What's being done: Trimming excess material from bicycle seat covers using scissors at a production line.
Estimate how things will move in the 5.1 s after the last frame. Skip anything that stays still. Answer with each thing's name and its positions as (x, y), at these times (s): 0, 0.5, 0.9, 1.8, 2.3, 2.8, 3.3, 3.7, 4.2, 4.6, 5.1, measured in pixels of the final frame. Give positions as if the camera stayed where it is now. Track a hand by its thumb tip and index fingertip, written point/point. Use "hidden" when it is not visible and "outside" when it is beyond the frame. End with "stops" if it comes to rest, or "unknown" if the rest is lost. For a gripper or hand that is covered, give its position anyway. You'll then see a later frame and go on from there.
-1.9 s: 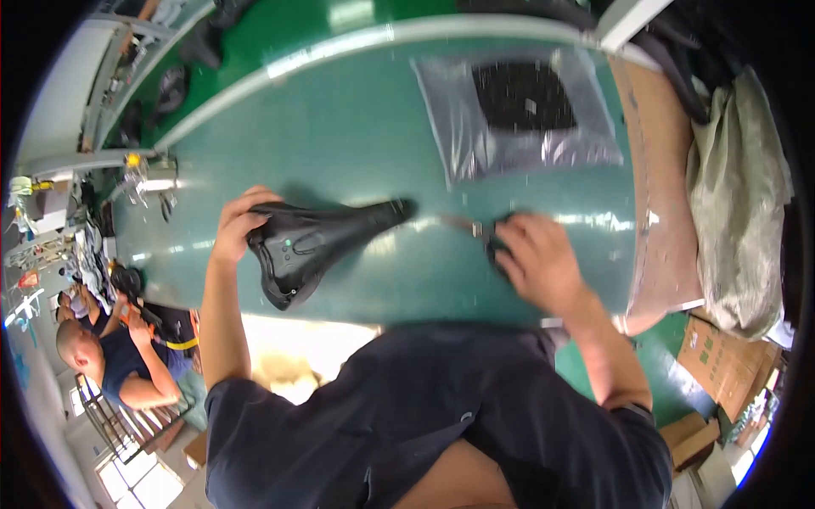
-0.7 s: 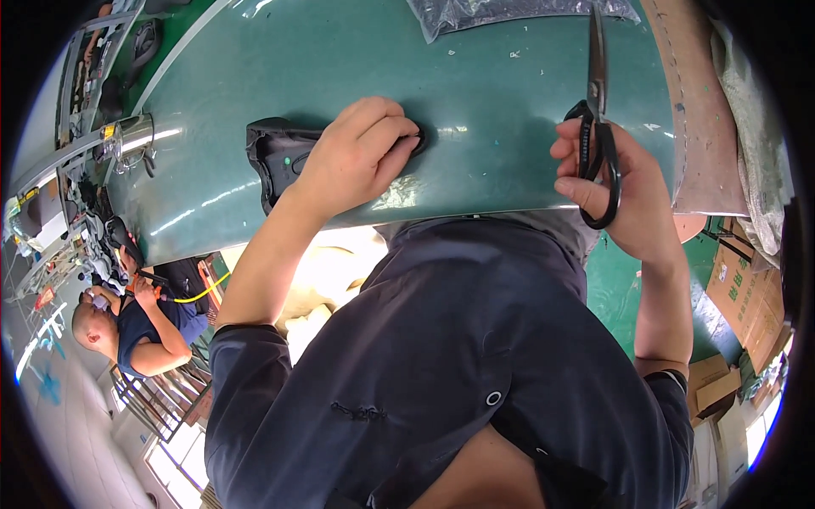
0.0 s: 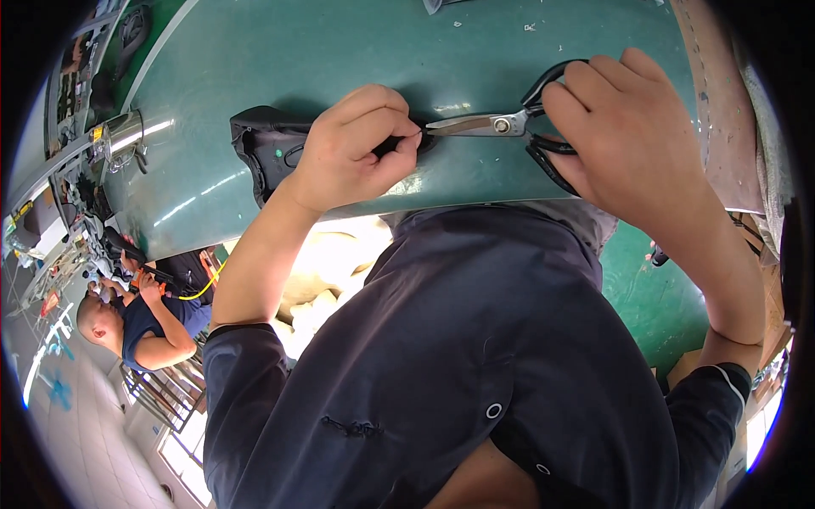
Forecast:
black-handled scissors: (522, 123) (508, 118) (515, 126) (552, 121) (507, 120) (511, 118) (505, 119) (512, 111) (495, 104) (499, 110) (535, 125)
left hand: (404, 142)/(404, 135) (407, 141)/(408, 135) (401, 138)/(401, 131) (409, 139)/(410, 131) (402, 130)/(402, 127) (406, 132)/(406, 129) (401, 126)/(397, 125) (392, 124)/(383, 125) (397, 116)/(386, 119) (402, 112)/(393, 114) (416, 117)/(407, 117)
right hand: (562, 143)/(563, 109) (555, 130)/(546, 101) (565, 126)/(566, 114) (589, 138)/(588, 100) (549, 134)/(552, 103) (552, 129)/(552, 100) (555, 123)/(556, 112) (550, 122)/(553, 95) (532, 127)/(542, 92) (532, 121)/(530, 88) (570, 130)/(577, 118)

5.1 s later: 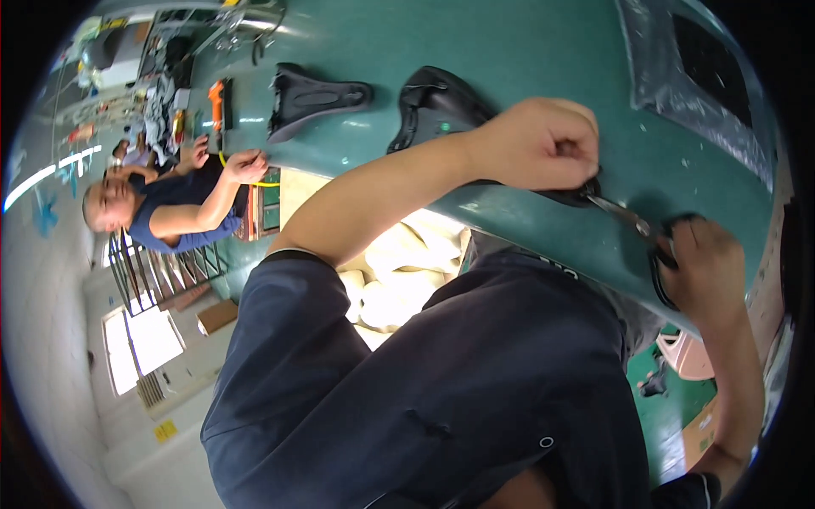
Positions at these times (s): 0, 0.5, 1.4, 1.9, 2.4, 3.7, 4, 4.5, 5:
black-handled scissors: (652, 235) (684, 230) (670, 231) (670, 231) (648, 217) (663, 198) (657, 180) (659, 201) (641, 192)
black bicycle saddle with green sticker: (465, 130) (454, 124) (469, 129) (481, 131) (466, 136) (483, 137) (439, 117) (482, 140) (460, 135)
left hand: (587, 180)/(582, 176) (587, 195)/(581, 181) (591, 188)/(586, 173) (604, 194)/(597, 182) (583, 178)/(571, 167) (606, 184)/(600, 171) (581, 149)/(572, 142) (597, 176)/(586, 165) (588, 133)/(569, 139)
right hand: (672, 253)/(684, 248) (691, 245)/(704, 222) (673, 243)/(688, 227) (675, 250)/(690, 217) (661, 238)/(679, 221) (687, 235)/(684, 187) (675, 207)/(676, 160) (667, 222)/(680, 194) (655, 209)/(671, 196)

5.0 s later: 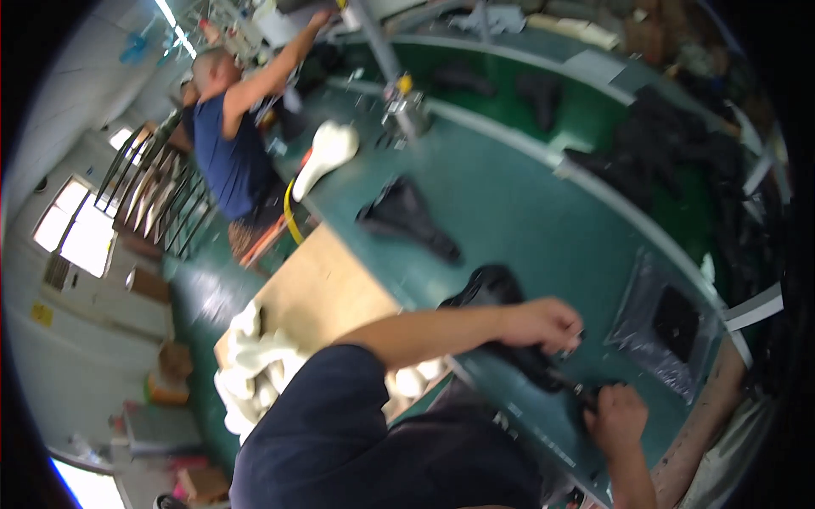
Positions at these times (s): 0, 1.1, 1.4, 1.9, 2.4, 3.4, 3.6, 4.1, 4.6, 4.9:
black-handled scissors: (586, 396) (621, 398) stops
black bicycle saddle with green sticker: (500, 318) (498, 319) (498, 316) (498, 316) (492, 324) (592, 281) (593, 281) (594, 276) (604, 268) (610, 264)
black bicycle saddle: (407, 218) (407, 218) (407, 218) (407, 218) (405, 209) (532, 260) (539, 255) (575, 263) (567, 260) (577, 255)
left hand: (575, 351)/(561, 351) (471, 417)/(472, 412) (422, 386)/(421, 384) (413, 366)/(417, 369) (424, 216)/(427, 239) (535, 289)/(527, 268) (531, 304)/(526, 270) (547, 287)/(563, 283) (531, 283)/(570, 285) (548, 290)/(580, 291)
right hand: (590, 408)/(605, 401) (523, 376)/(544, 341) (521, 374)/(545, 337) (526, 377)/(544, 339) (529, 365)/(509, 367) (566, 337)/(564, 319) (563, 335)/(561, 315) (557, 337)/(572, 303) (569, 335)/(592, 305) (579, 339)/(611, 315)

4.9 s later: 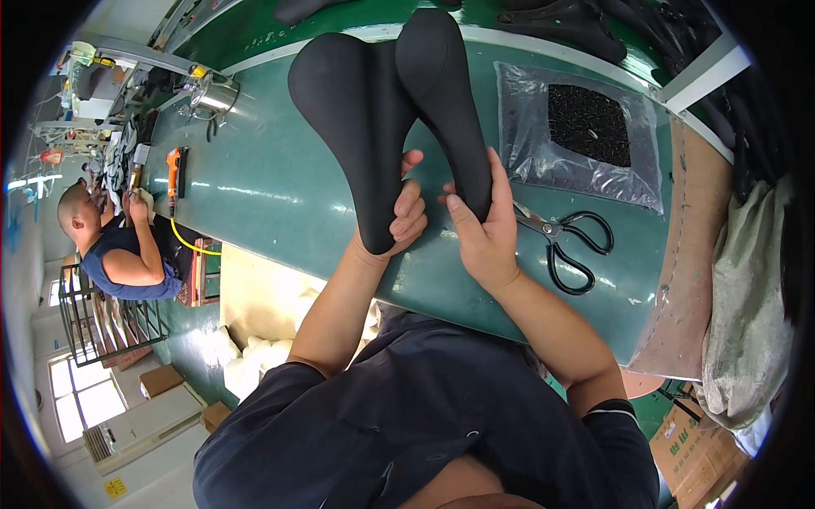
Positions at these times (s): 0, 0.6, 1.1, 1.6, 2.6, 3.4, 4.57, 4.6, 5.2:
black bicycle saddle with green sticker: (443, 99) (491, 89) (484, 88) (546, 126) hidden hidden hidden hidden hidden
black bicycle saddle: (360, 121) (419, 93) (407, 99) (594, 111) hidden hidden hidden hidden hidden
black bicycle saddle with green sticker: hidden hidden hidden hidden (629, 48) (629, 48) (604, 44) (597, 42) (358, 200)
left hand: (379, 169)/(417, 148) (428, 128)/(443, 122) (436, 132)/(442, 125) (454, 156)/(465, 127) (476, 164)/(478, 149) (479, 174)/(483, 155) (539, 38)/(541, 28) (523, 37)/(526, 27) (445, 214)/(450, 183)
right hand: (455, 197)/(484, 151) (487, 167)/(496, 134) (474, 175)/(487, 136) (606, 222)/(578, 174) (723, 173)/(720, 160) outside (648, 244)/(651, 244) (647, 246)/(651, 246) (570, 260)/(582, 233)

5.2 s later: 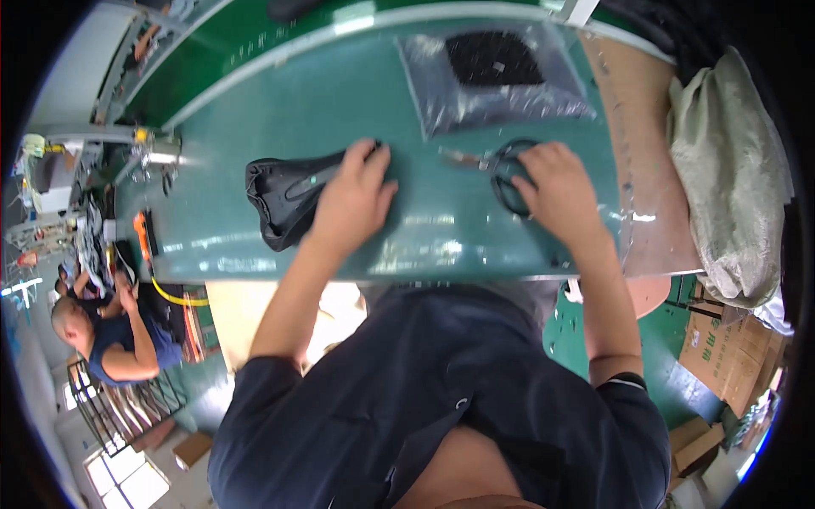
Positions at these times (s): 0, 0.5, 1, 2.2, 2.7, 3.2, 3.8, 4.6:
black-handled scissors: (497, 168) (518, 182) (571, 194) (511, 192) (521, 191) (505, 195) (524, 191) (515, 193)
black bicycle saddle with green sticker: (303, 193) (334, 199) (381, 196) (369, 201) (364, 199) (359, 199) (362, 202) (366, 207)
left hand: (388, 185)/(382, 156) (397, 192)/(396, 168) (440, 209)/(444, 196) (439, 198)/(444, 193) (442, 196)/(444, 193) (441, 196)/(443, 194) (437, 193)/(435, 191) (422, 183)/(418, 182)
right hand: (520, 190)/(521, 161) (526, 214)/(529, 183) (542, 221)/(541, 196) (528, 199)/(537, 182) (543, 206)/(546, 184) (520, 202)/(527, 181) (538, 201)/(548, 181) (530, 209)/(542, 188)

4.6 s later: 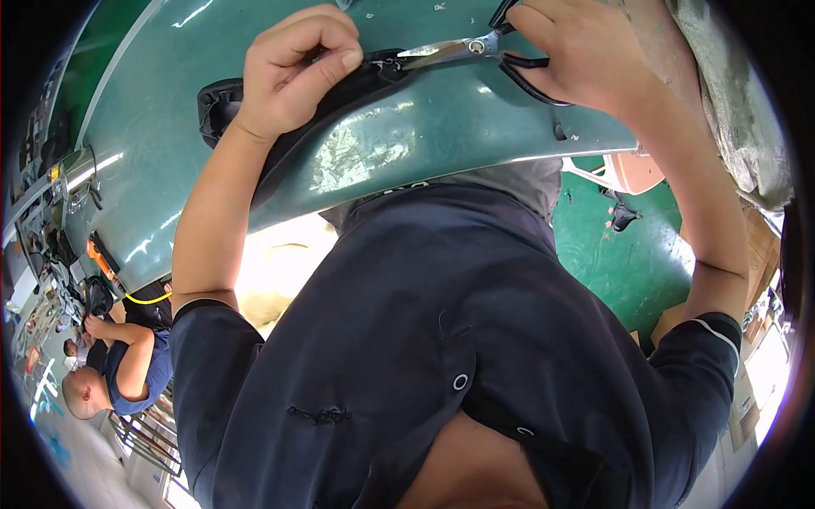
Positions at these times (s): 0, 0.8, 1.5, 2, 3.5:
black-handled scissors: (494, 45) (499, 14) outside outside outside
left hand: (348, 58)/(341, 58) (307, 30)/(312, 41) (359, 129)/(359, 64) unknown
right hand: (518, 66)/(531, 37) (509, 35)/(520, 8) outside outside outside

